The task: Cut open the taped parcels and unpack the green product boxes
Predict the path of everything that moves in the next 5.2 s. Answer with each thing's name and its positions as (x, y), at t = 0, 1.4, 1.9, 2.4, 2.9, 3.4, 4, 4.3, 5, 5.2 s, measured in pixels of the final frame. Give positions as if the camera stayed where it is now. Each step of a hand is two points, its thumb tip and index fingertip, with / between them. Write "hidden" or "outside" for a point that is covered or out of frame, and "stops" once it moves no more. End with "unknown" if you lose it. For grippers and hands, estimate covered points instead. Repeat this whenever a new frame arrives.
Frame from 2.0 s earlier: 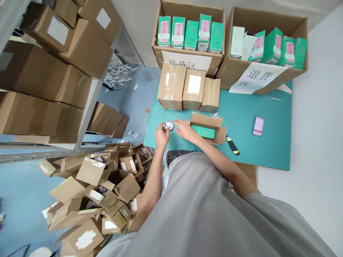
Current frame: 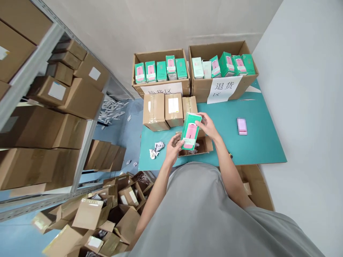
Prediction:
green product box: (191, 131) (188, 151) (180, 189) (166, 234) (178, 255) (181, 227) (202, 146) (210, 135) (188, 133) (180, 137)
left hand: (183, 140)/(180, 134) (185, 154)/(176, 150) (181, 172)/(179, 165) (187, 195)/(176, 182) (186, 211)/(181, 195) (184, 198)/(180, 183) (199, 162)/(186, 150) (197, 155)/(190, 149) (190, 151)/(179, 141) (185, 153)/(185, 148)
right hand: (195, 122)/(196, 116) (186, 130)/(194, 116) (190, 147)/(195, 132) (183, 171)/(196, 149) (198, 187)/(204, 166) (196, 170)/(207, 151) (194, 139)/(206, 125) (204, 132)/(210, 122) (192, 129)/(203, 118) (191, 132)/(196, 122)

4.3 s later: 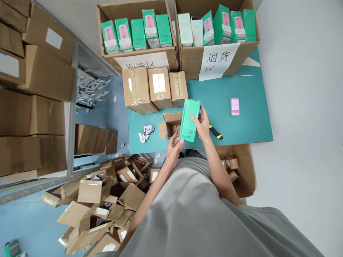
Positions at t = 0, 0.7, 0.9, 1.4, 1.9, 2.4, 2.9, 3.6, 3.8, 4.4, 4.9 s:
green product box: (190, 121) (179, 116) (178, 120) (169, 121) (168, 121) (173, 122) (171, 124) (167, 123) (166, 124) (163, 125) (166, 135)
left hand: (183, 139)/(178, 133) (176, 135)/(165, 124) (171, 137)/(172, 132) (167, 141)/(160, 131) (166, 138)/(158, 129) (160, 136)/(158, 133) (164, 141)/(156, 133) (152, 134)/(155, 133) (162, 135)/(169, 133) (156, 128)/(161, 127) (155, 120)/(158, 118)
right hand: (191, 115)/(198, 103) (177, 112)/(190, 99) (176, 115)/(182, 103) (167, 119)/(179, 102) (165, 118)/(178, 105) (169, 117)/(187, 103) (174, 116)/(182, 106) (178, 112)/(180, 108) (162, 110)/(165, 106) (155, 137)/(157, 134) (164, 155)/(159, 155)

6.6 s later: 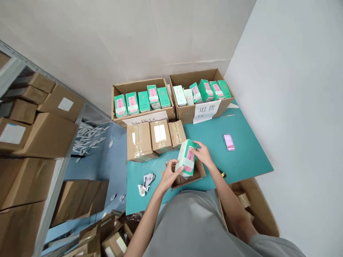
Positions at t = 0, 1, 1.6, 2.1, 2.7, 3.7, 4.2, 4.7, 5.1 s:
green product box: (186, 158) (185, 89) (184, 94) stops
open cardboard box: (190, 175) (190, 175) (190, 175) (190, 175) (190, 175) (190, 175) (185, 170) (151, 210) outside
crumpled printed paper: (149, 178) (149, 178) (149, 178) (149, 178) (154, 180) (186, 174) (186, 174) (186, 174) hidden
crumpled white paper: (143, 189) (143, 189) (143, 189) (143, 189) (148, 183) (180, 176) (180, 176) (180, 176) hidden
left hand: (185, 166)/(178, 164) (182, 99)/(180, 99) (171, 132)/(170, 131) (154, 185)/(140, 181) (151, 182)/(152, 181) (164, 174)/(163, 171) (162, 182)/(167, 181) outside/(129, 256) outside

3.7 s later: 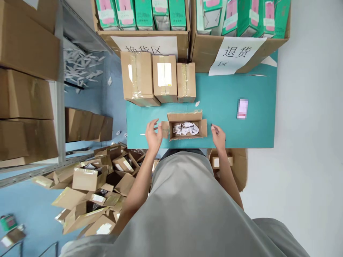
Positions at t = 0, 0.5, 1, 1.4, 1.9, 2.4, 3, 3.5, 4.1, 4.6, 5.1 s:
open cardboard box: (185, 127) (184, 126) (146, 150) (95, 196) (79, 210) stops
small taped cardboard parcel: (186, 82) (186, 82) (186, 82) (186, 82) (186, 82) (186, 82) (186, 82) (190, 82) (173, 131) (174, 128) (172, 127)
left hand: (161, 123)/(160, 120) (158, 131)/(164, 131) (112, 186)/(127, 176) outside/(76, 246) (107, 205)/(105, 201) (148, 151)/(145, 142) (172, 128)/(170, 122) (166, 122)/(166, 116) (159, 135)/(160, 126) (163, 141)/(162, 129) (161, 136)/(160, 130)
right hand: (212, 126)/(210, 125) (202, 126)/(200, 124) (144, 159)/(150, 149) (69, 217)/(83, 202) (111, 201)/(121, 196) (177, 147)/(178, 146) (175, 100)/(185, 90) (186, 98)/(194, 92) (189, 144)/(185, 135) (187, 138)/(193, 126) (187, 132)/(189, 128)

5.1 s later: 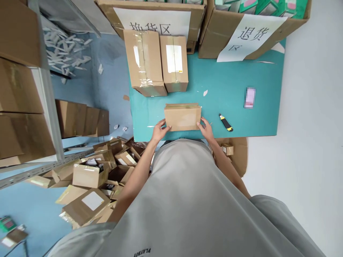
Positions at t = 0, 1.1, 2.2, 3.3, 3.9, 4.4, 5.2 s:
small taped cardboard parcel: (183, 117) (182, 116) (182, 121) (183, 124) (183, 124) (183, 124) (183, 121)
left hand: (171, 127)/(169, 121) (169, 127)/(167, 125) (163, 132)/(163, 125) (166, 128)/(167, 129) (167, 135)/(168, 131) (171, 135)/(170, 132) (160, 122)/(161, 124)
right hand: (197, 122)/(198, 118) (196, 122)/(195, 122) (199, 127)/(197, 123) (198, 124)/(199, 131) (198, 134)/(195, 130) (197, 133)/(195, 130) (197, 121)/(196, 121)

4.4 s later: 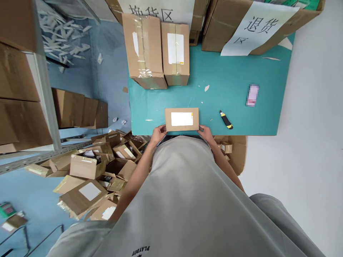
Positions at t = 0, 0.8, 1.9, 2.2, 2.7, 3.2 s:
small taped cardboard parcel: (182, 119) (182, 116) (181, 113) (179, 115) (197, 114) (191, 114)
left hand: (169, 130)/(168, 126) (159, 115)/(160, 117) (165, 115)/(165, 115) (165, 116)/(165, 118) (204, 130)/(203, 121) (195, 128)/(190, 117)
right hand: (196, 129)/(194, 126) (196, 116)/(195, 117) (194, 115)/(194, 116) (192, 114)/(192, 119) unknown

